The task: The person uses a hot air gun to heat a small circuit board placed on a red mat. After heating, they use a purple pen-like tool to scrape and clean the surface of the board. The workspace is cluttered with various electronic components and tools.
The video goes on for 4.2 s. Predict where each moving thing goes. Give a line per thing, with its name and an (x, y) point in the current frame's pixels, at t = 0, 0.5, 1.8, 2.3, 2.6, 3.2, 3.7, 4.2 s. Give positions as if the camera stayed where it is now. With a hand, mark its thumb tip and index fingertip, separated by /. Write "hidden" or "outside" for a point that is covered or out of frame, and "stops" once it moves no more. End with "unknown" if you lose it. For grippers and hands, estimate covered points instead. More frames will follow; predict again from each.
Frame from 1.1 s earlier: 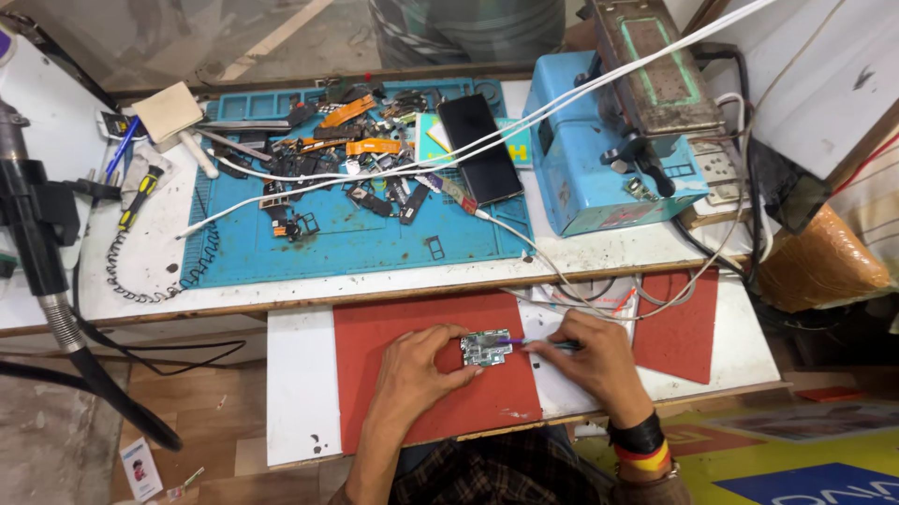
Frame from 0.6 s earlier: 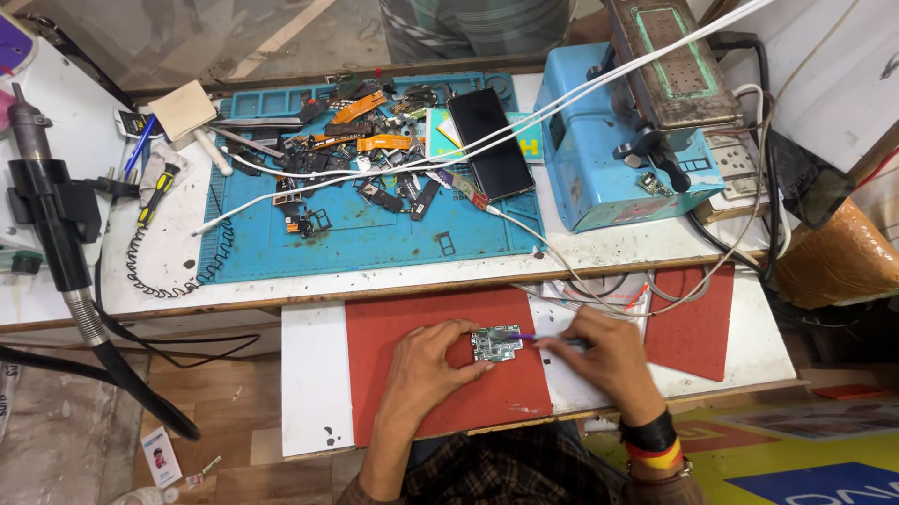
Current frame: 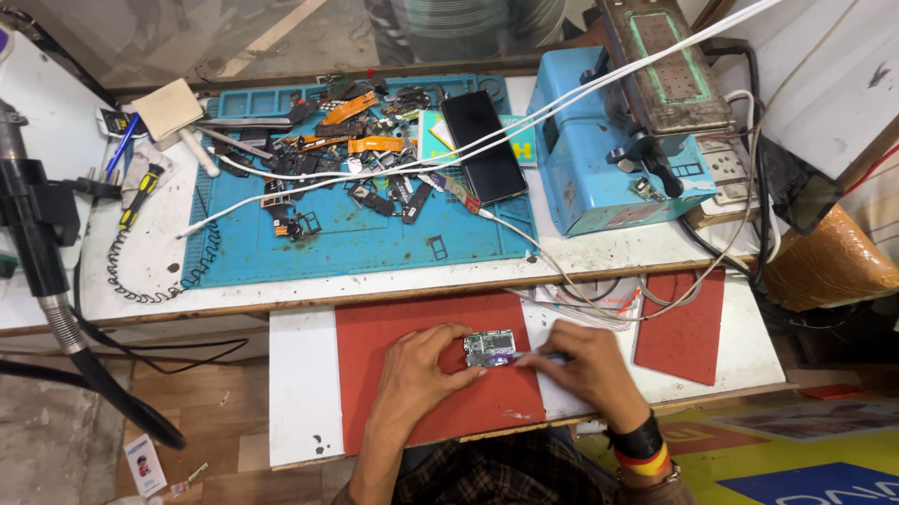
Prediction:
purple pen-like cleaning tool: (528, 356) (533, 351) (514, 359) (525, 354) (535, 342) (522, 354) (546, 341) (541, 350)
right hand: (521, 364)/(548, 359) (527, 357)/(555, 354) (518, 367)/(544, 360) (527, 360)/(553, 354) (537, 345)/(563, 343) (524, 360)/(549, 354) (550, 343)/(574, 345) (533, 355)/(560, 349)

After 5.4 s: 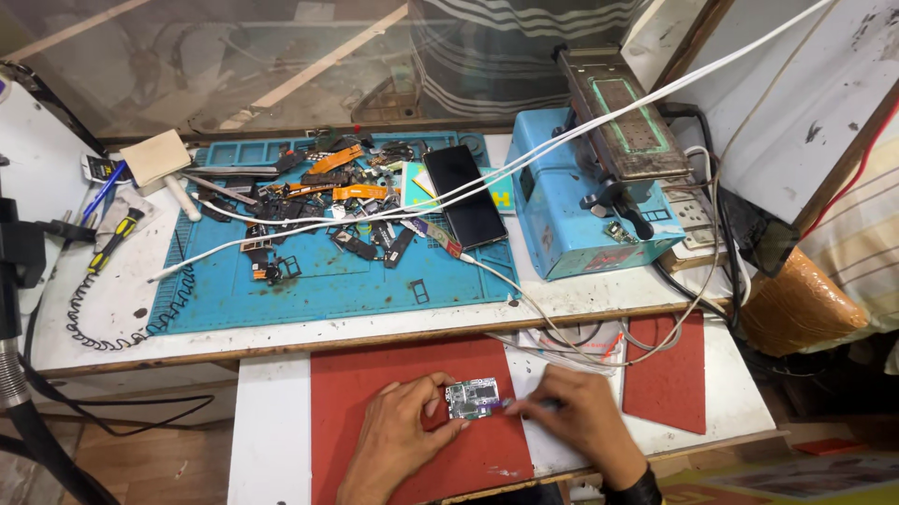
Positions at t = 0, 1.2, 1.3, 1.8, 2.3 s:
right hand: (512, 409)/(539, 404) (516, 411)/(546, 407) (518, 409)/(546, 406) (530, 394)/(557, 392) (509, 412)/(539, 409)

